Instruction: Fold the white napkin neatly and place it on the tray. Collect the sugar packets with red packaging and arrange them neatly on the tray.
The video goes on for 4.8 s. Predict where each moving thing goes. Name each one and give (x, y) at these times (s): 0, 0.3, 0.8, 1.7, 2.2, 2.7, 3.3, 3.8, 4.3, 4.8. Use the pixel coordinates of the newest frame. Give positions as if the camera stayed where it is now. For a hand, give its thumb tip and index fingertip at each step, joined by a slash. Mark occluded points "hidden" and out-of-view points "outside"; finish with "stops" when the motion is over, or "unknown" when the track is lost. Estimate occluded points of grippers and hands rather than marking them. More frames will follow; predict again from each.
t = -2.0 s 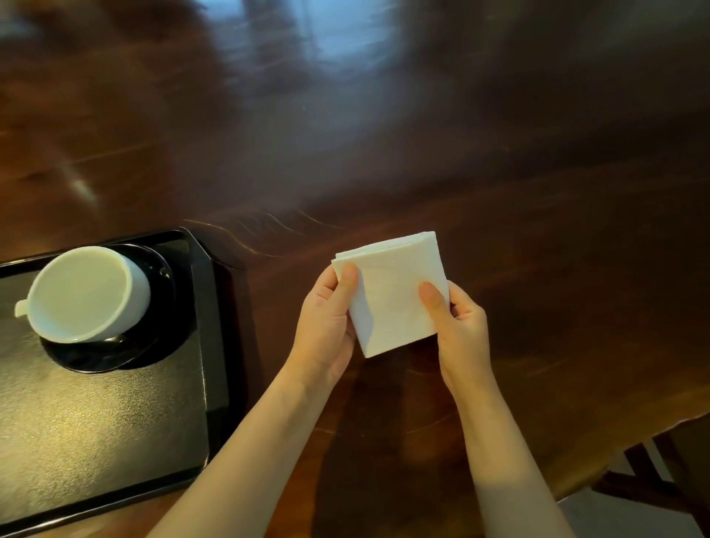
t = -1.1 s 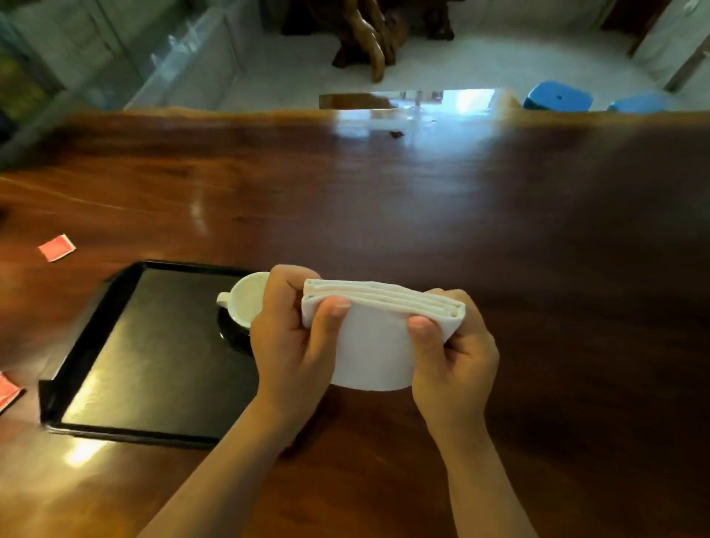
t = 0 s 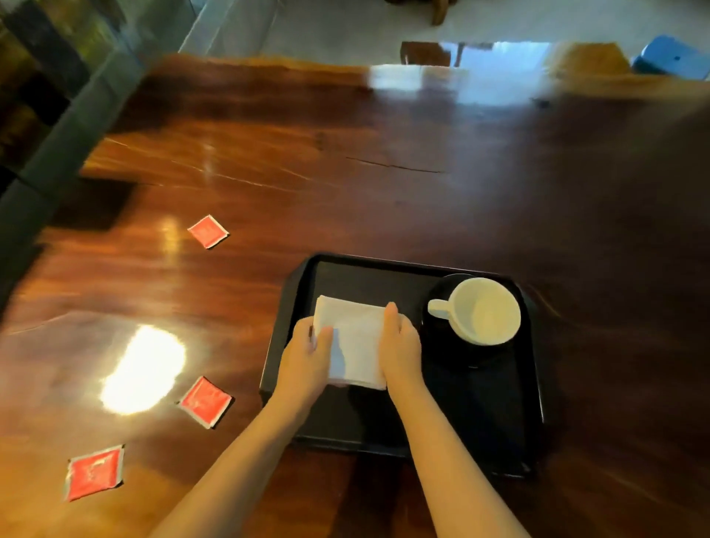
folded white napkin: (353, 342) (361, 309) (366, 299) stops
red sugar packet: (94, 473) (94, 473) (94, 473) (94, 473) (94, 473) (103, 465) (113, 459) (51, 398) (86, 359) (110, 294)
red sugar packet: (205, 402) (205, 402) (205, 402) (205, 402) (205, 402) (203, 400) (165, 406) (87, 366) (123, 328) (127, 306)
left hand: (329, 321)/(326, 316) (340, 300)/(326, 283) (351, 322)/(337, 288) (340, 328)/(340, 308) (154, 404)/(152, 376) (99, 466)/(67, 442) (89, 440)/(94, 443) (15, 381)/(31, 375) (54, 357)/(66, 342) (105, 313)/(111, 305)
right hand: (389, 302)/(377, 315) (378, 320)/(391, 307) (378, 334)/(393, 303) (387, 331)/(390, 319) (289, 334)/(281, 326) (196, 408)/(205, 374) (151, 405)/(159, 394) (65, 367)/(71, 343) (102, 324)/(114, 296) (113, 306)/(121, 301)

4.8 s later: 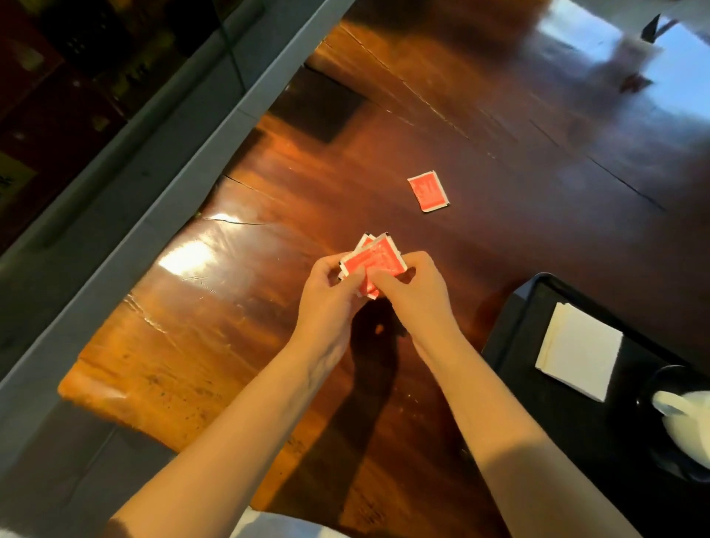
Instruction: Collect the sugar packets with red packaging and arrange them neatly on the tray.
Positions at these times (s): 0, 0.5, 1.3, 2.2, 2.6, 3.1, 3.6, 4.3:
red sugar packet: (366, 244) (334, 235) (401, 241) (609, 446) outside (633, 516) (596, 473) (595, 482)
red sugar packet: (374, 263) (340, 255) (384, 266) hidden hidden hidden (602, 481) (611, 492)
red sugar packet: (428, 191) (423, 193) (432, 278) (686, 493) (678, 521) outside (620, 491) (625, 500)
left hand: (364, 267)/(361, 255) (330, 258)/(331, 245) (388, 266)/(395, 256) (642, 462)/(650, 430) (707, 525)/outside (656, 527)/(663, 496) (602, 468)/(610, 447) (600, 475)/(612, 457)
right hand: (372, 263)/(386, 263) (421, 201)/(448, 187) (444, 258)/(450, 238) (673, 483)/(685, 476) outside outside/(643, 517) (631, 495)/(624, 474) (650, 519)/(658, 495)

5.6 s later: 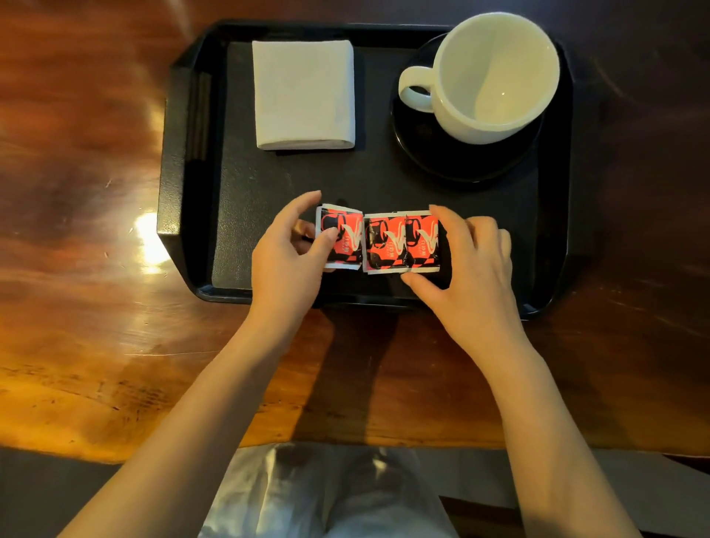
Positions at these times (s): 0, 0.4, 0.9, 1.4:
red sugar packet: (341, 236) (346, 235) (351, 242) (355, 242)
left hand: (334, 226)/(322, 186) (341, 228)/(335, 193) (348, 232)/(334, 194) (375, 274)/(370, 197)
right hand: (407, 270)/(435, 204) (390, 266)/(403, 200) (390, 267)/(405, 201) (409, 274)/(422, 200)

